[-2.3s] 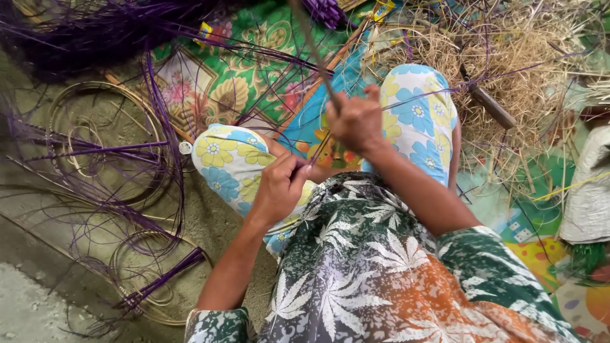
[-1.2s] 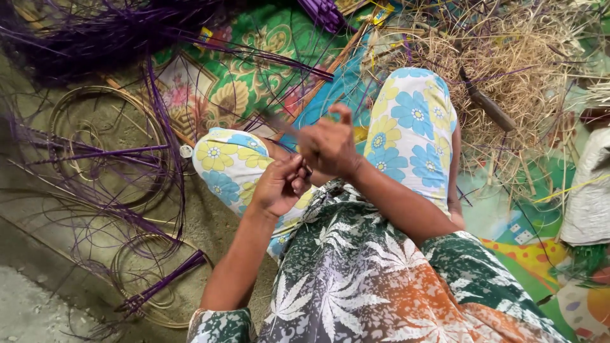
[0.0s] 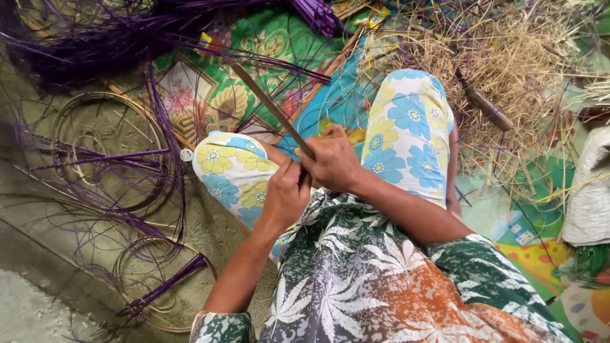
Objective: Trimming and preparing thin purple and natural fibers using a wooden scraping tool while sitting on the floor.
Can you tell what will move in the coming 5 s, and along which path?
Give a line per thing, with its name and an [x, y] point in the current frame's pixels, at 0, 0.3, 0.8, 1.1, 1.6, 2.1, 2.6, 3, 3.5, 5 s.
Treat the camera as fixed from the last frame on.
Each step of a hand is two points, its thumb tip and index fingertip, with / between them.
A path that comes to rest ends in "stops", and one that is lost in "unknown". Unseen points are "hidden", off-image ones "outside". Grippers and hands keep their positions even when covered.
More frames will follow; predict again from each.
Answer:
wooden scraping tool: [274, 111] [329, 55] [420, 36] [333, 66] [309, 78] [284, 98] [288, 96] [294, 87] [290, 96] [297, 96]
small bunch of thin purple fibers: [307, 170] [327, 157] [328, 142] [320, 168] [325, 159] [313, 164] [317, 164] [317, 165] [316, 168] [316, 170]
left hand: [308, 171]/[305, 176] [316, 183]/[309, 191] [250, 185]/[248, 186] [272, 122]/[266, 96] [328, 161]/[332, 163] [319, 167]/[315, 178] [321, 164]/[321, 168] [321, 158]/[322, 162] [324, 168]/[322, 160] [322, 166]/[321, 176]
right hand: [299, 152]/[314, 157] [337, 99]/[347, 104] [414, 59]/[422, 60] [339, 123]/[347, 128] [324, 133]/[333, 138] [306, 140]/[320, 143] [310, 138]/[322, 141] [312, 138]/[324, 139] [310, 139]/[322, 142] [312, 151]/[326, 157]

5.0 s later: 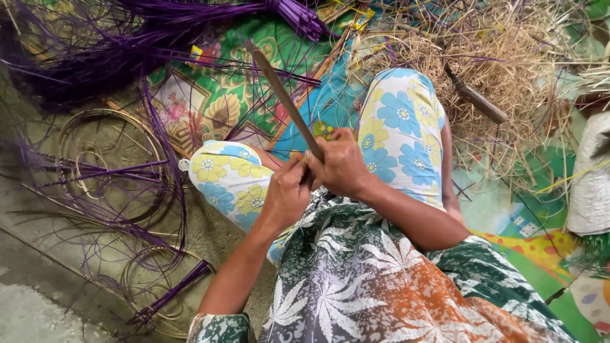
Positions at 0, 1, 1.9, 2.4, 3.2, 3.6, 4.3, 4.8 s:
wooden scraping tool: [287, 101] [290, 152] [492, 20] [275, 106] [449, 22] [285, 82] [293, 95] [467, 20]
small bunch of thin purple fibers: [310, 171] [307, 179] [310, 184] [303, 172] [325, 140] [307, 152] [316, 157] [344, 167]
left hand: [315, 168]/[315, 178] [306, 170]/[304, 176] [286, 207]/[287, 213] [304, 171]/[305, 174] [217, 192]/[216, 197] [309, 154]/[307, 161] [316, 158]/[315, 166] [301, 208]/[300, 210]
right hand: [305, 153]/[320, 159] [301, 174]/[310, 171] [472, 28]/[463, 38] [293, 156]/[308, 162] [429, 42]/[431, 56] [303, 131]/[314, 131] [310, 130]/[320, 135] [452, 40]/[451, 57]

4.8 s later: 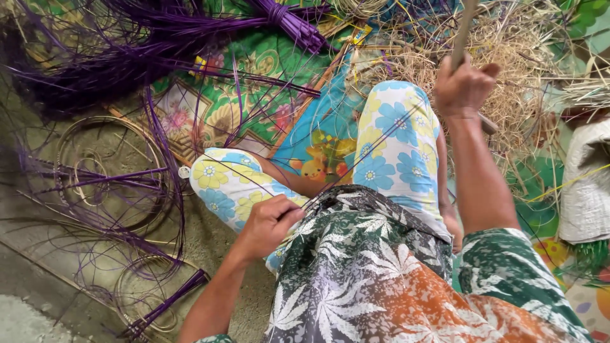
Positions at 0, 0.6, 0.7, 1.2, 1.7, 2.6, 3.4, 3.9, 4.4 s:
wooden scraping tool: [462, 33] [290, 119] [302, 97] [439, 36] [288, 111] [405, 49] [418, 35] [326, 84] [333, 61]
small bunch of thin purple fibers: [343, 174] [314, 178] [324, 178] [352, 167] [314, 179] [313, 178] [313, 199] [317, 178] [328, 188]
left hand: [301, 215]/[300, 216] [319, 182]/[315, 193] [321, 184]/[319, 193] [309, 210]/[307, 217] [322, 183]/[318, 193] [303, 189]/[305, 194] [302, 210]/[304, 215] [308, 198]/[312, 192] [313, 223]/[308, 227]
right hand: [449, 52]/[448, 69] [307, 163]/[320, 164] [320, 141]/[330, 145] [424, 64]/[434, 71] [311, 158]/[320, 154] [384, 96]/[372, 89] [394, 56]/[400, 62] [330, 146]/[333, 128] [346, 106]/[349, 113]

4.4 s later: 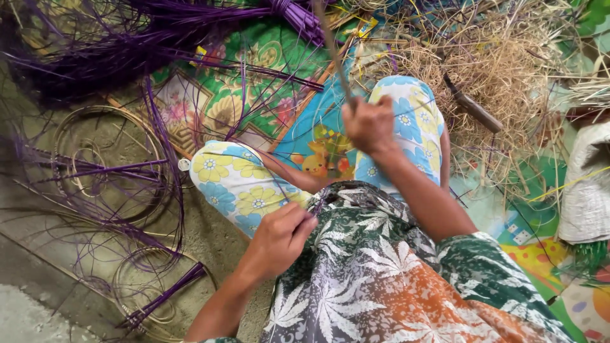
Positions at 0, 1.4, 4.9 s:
wooden scraping tool: [335, 57] [258, 121] [384, 43]
small bunch of thin purple fibers: [329, 186] [286, 188] hidden
left hand: [314, 221]/[308, 226] [293, 190]/[288, 199] [456, 206]/[450, 190]
right hand: [347, 103]/[351, 110] [281, 174]/[294, 177] [368, 90]/[383, 96]

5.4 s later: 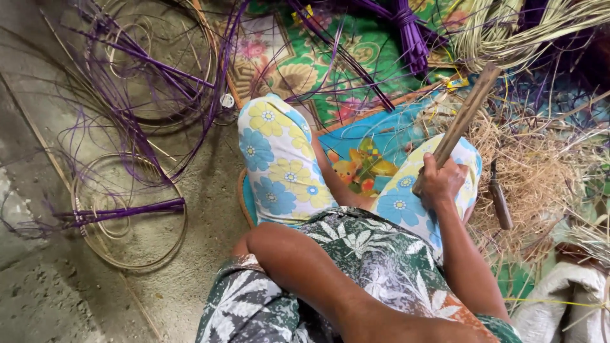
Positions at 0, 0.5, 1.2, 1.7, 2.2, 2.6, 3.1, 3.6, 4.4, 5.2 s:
wooden scraping tool: [460, 126] [465, 132] [398, 117] [384, 109] [412, 113] [425, 104] [432, 127] [419, 126] [369, 97] [539, 122]
small bunch of thin purple fibers: hidden hidden [324, 70] [318, 147] [328, 143] [325, 150] [357, 141] [355, 151] [353, 172] [375, 184]
single purple fiber strand: hidden hidden hidden [278, 128] [168, 192] hidden hidden hidden hidden hidden
right hand: [423, 155]/[431, 168] [427, 161]/[433, 171] [356, 136]/[353, 141] [342, 126]/[342, 131] [355, 132]/[359, 127] [345, 143]/[352, 136] [399, 148]/[385, 160] [379, 163]/[369, 170] [365, 138]/[371, 157] [511, 132]/[499, 136]

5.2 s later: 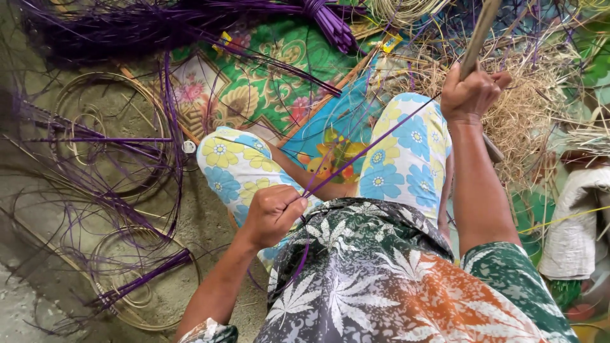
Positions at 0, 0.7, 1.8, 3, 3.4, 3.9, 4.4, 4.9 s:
wooden scraping tool: [478, 38] [280, 120] [302, 111] [434, 63] [289, 124] [357, 62] [437, 57] [291, 137]
small bunch of thin purple fibers: [343, 167] [311, 185] [315, 181] [317, 184] [318, 191] [325, 185] [319, 191] [319, 196]
left hand: [304, 200]/[287, 214] [313, 175]/[300, 193] [320, 186]/[302, 201] [312, 195]/[292, 212] [323, 186]/[307, 200] [324, 202]/[303, 220] [315, 207]/[296, 222] [328, 190]/[310, 206]
right hand: [457, 59]/[448, 68] [300, 161]/[312, 169] [322, 169]/[322, 171] [410, 97]/[410, 99] [308, 177]/[319, 181] [353, 105]/[360, 110] [420, 88]/[428, 91] [313, 176]/[324, 184]

